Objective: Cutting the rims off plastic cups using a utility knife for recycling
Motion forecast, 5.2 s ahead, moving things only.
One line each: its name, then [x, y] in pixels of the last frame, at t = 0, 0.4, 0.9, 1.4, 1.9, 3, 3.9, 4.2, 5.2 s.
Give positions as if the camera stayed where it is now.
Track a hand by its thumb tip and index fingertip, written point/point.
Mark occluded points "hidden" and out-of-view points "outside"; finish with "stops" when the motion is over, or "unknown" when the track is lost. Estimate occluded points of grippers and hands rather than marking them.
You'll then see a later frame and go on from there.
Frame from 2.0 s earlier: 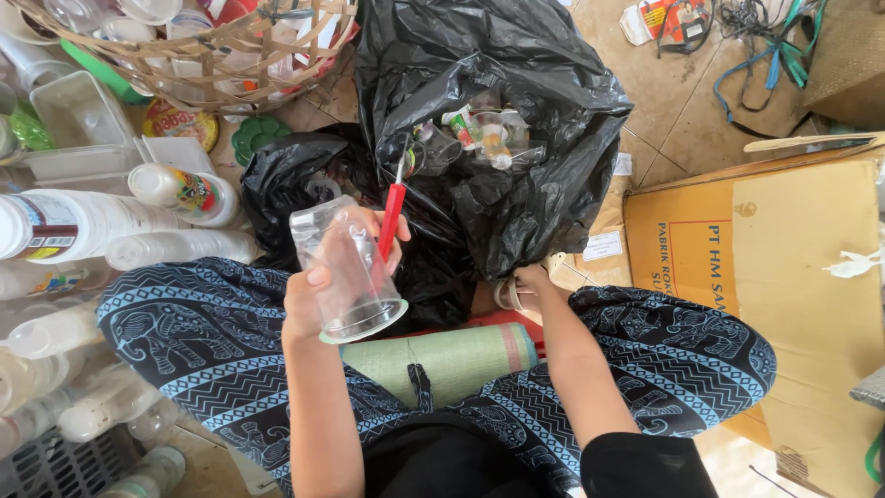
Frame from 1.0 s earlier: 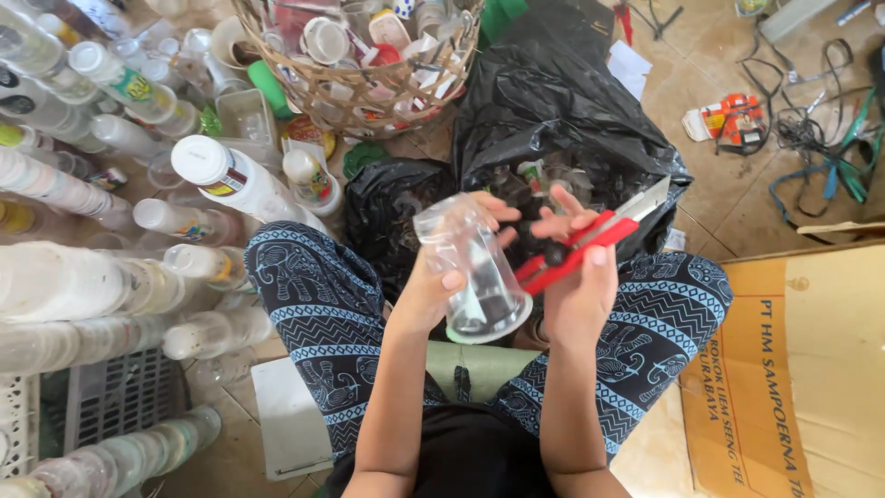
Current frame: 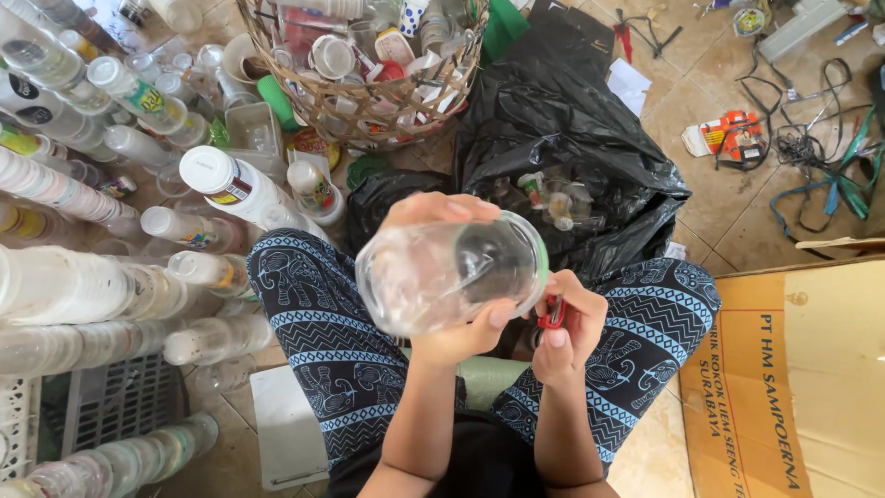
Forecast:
clear plastic cup with green rim: [454, 274] [442, 278] [442, 286] [459, 223] [482, 229] [457, 241] [460, 246] [457, 244] [460, 256]
red utility knife: [555, 313] [525, 330] [536, 330] [555, 282] [550, 281] [519, 296] [518, 299] [517, 295] [532, 285]
left hand: [508, 302]/[416, 199] [496, 291]/[401, 206] [494, 301]/[394, 228] [425, 223]/[479, 166] [457, 227]/[479, 170] [452, 244]/[448, 183] [455, 247]/[452, 192] [457, 242]/[450, 191] [458, 261]/[450, 203]
right hand: [550, 325]/[536, 285] [511, 340]/[512, 301] [534, 351]/[520, 301] [550, 285]/[554, 240] [532, 288]/[558, 235] [502, 302]/[501, 279] [498, 299]/[507, 269] [499, 295]/[503, 264] [517, 284]/[524, 255]

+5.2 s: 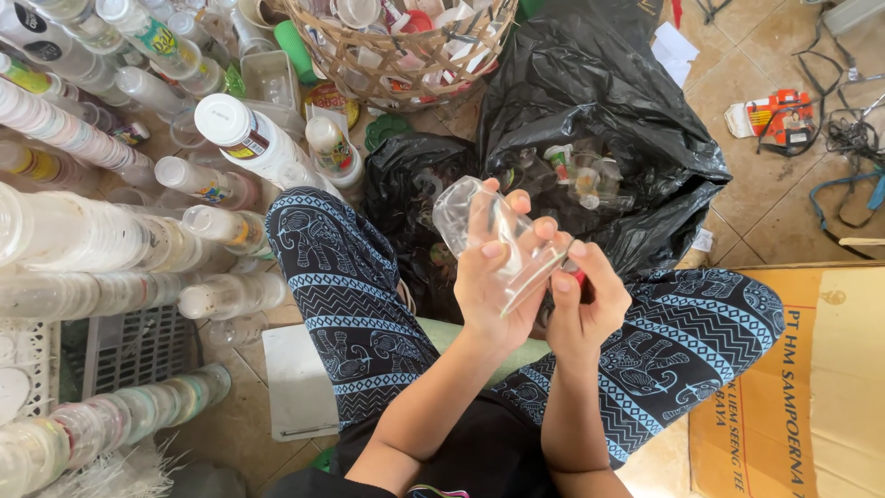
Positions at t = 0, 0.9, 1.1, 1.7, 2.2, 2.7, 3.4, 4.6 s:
clear plastic cup with green rim: [499, 241] [405, 211] [425, 218] [416, 224] [445, 228] [439, 230] [431, 236] [438, 231]
red utility knife: [575, 278] [481, 280] [494, 268] [504, 283] [524, 265] [537, 259] [566, 256] [549, 262]
left hand: [498, 247]/[492, 182] [369, 204]/[384, 160] [395, 212]/[406, 160] [380, 219]/[397, 164] [407, 196]/[439, 175] [402, 196]/[435, 184] [398, 203]/[429, 181] [405, 200]/[428, 186]
right hand: [559, 276]/[569, 245] [472, 290]/[462, 267] [485, 277]/[476, 251] [491, 293]/[479, 267] [495, 280]/[488, 260] [523, 275]/[518, 257] [553, 264]/[550, 246] [521, 275]/[540, 239]

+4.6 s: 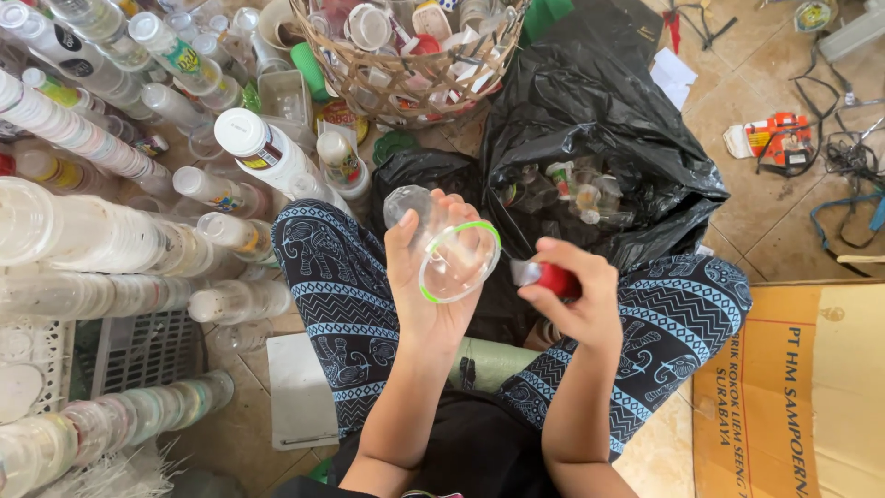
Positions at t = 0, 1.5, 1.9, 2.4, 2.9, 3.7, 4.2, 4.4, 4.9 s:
clear plastic cup with green rim: [441, 243] [415, 249] [427, 251] [403, 252] [412, 248] [411, 252] [405, 250] [404, 251] [410, 228]
red utility knife: [549, 277] [532, 289] [511, 283] [525, 274] [504, 282] [503, 287] [493, 286] [514, 274] [537, 248]
left hand: [409, 213]/[432, 200] [369, 227]/[405, 193] [384, 233]/[408, 200] [362, 239]/[384, 206] [364, 222]/[393, 193] [366, 237]/[387, 205] [362, 233]/[382, 202] [359, 233]/[380, 202] [371, 223]/[393, 198]
right hand: [522, 288]/[540, 254] [511, 301]/[518, 299] [487, 299]/[483, 284] [510, 282]/[520, 292] [493, 291]/[494, 286] [488, 299]/[478, 269] [481, 287]/[466, 266] [500, 271]/[493, 248] [511, 254]/[535, 198]

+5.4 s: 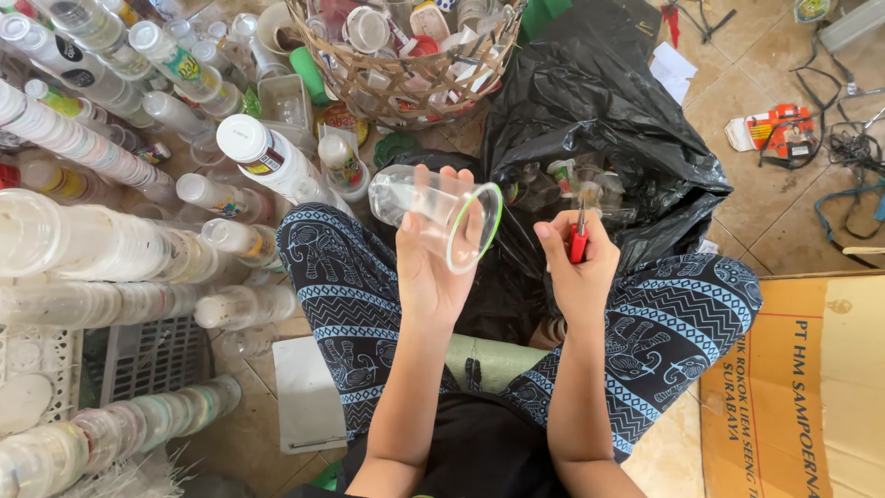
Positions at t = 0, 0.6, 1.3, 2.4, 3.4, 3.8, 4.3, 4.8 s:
clear plastic cup with green rim: [436, 213] [441, 213] [443, 225] [537, 202] [512, 194] [513, 204] [491, 207] [503, 210]
red utility knife: [578, 238] [519, 262] [539, 274] [593, 285] [559, 287] [553, 289] [545, 279] [606, 236]
left hand: [408, 214]/[421, 171] [404, 215]/[427, 168] [396, 232]/[432, 169] [497, 252]/[535, 262] [514, 245]/[522, 312] [517, 251]/[504, 312] [511, 252]/[494, 306] [507, 259]/[496, 315]
right hand: [536, 228]/[551, 227] [512, 269]/[502, 239] [502, 280]/[522, 257] [551, 268]/[547, 258] [530, 290]/[542, 273] [520, 286]/[540, 280] [513, 277]/[528, 265] [586, 228]/[585, 235]

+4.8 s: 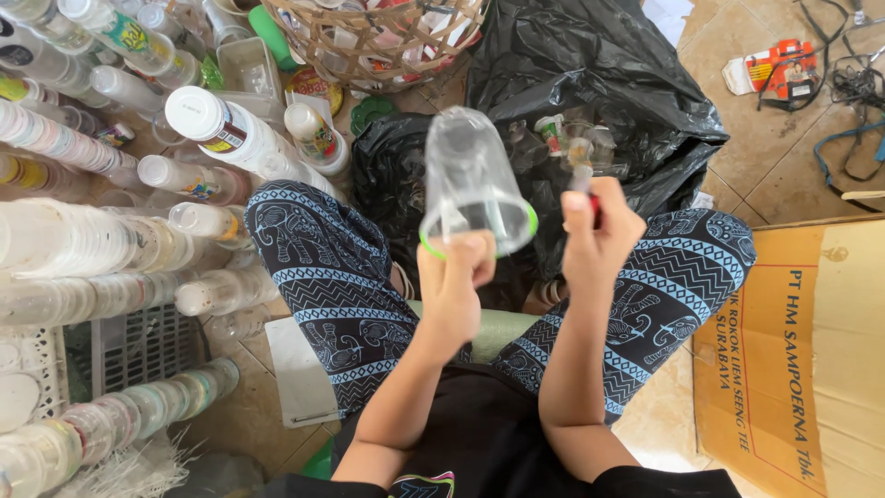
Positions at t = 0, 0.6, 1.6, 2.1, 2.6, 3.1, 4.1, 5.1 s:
clear plastic cup with green rim: [473, 183] [439, 185] [466, 196] [475, 184] [460, 160] [479, 160] [476, 159] [487, 181]
red utility knife: [588, 203] [526, 241] [562, 248] [561, 238] [563, 235] [575, 241] [573, 235] [565, 221]
left hand: [481, 236]/[473, 296] [473, 221]/[472, 283] [501, 261]/[502, 255] [504, 239]/[507, 236] [481, 209]/[511, 260] [507, 214]/[505, 257] [514, 217]/[512, 258] [488, 229]/[483, 294]
right hand: [566, 196]/[566, 203] [492, 237]/[507, 229] [525, 226]/[522, 236] [521, 219]/[525, 238] [524, 220]/[522, 220] [542, 214]/[537, 206] [536, 213]/[538, 222] [539, 210]/[552, 219]

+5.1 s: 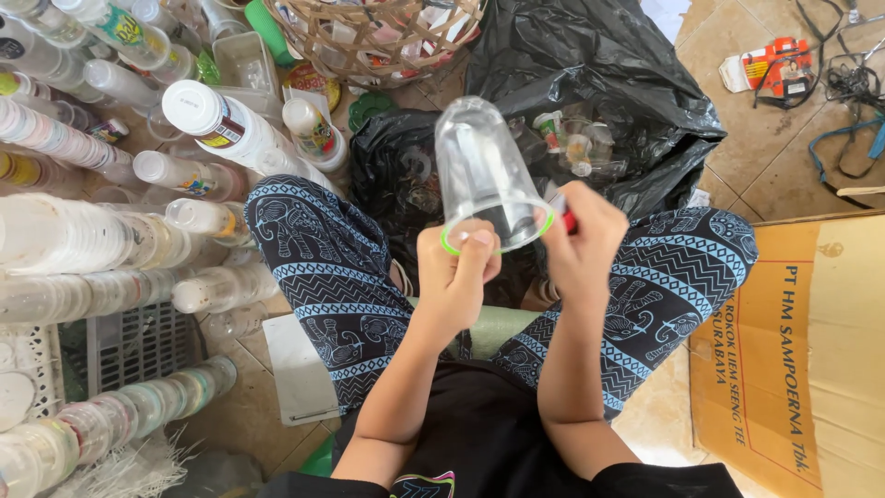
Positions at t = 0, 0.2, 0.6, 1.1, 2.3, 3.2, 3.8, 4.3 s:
clear plastic cup with green rim: [487, 176] [474, 169] [484, 164] [461, 158] [460, 161] [449, 177] [455, 178] [454, 194]
red utility knife: [564, 217] [605, 202] [581, 229] [535, 227] [529, 233] [526, 234] [521, 238] [528, 237]
left hand: [487, 224]/[482, 290] [480, 217]/[479, 282] [481, 210]/[481, 271] [492, 196]/[498, 247] [486, 186]/[493, 232] [488, 202]/[486, 258] [485, 206]/[484, 253] [491, 217]/[492, 266]
right hand: [538, 206]/[551, 215] [592, 201]/[580, 212] [535, 206]/[530, 205] [508, 232]/[507, 214] [499, 229]/[526, 240] [497, 229]/[523, 245] stops

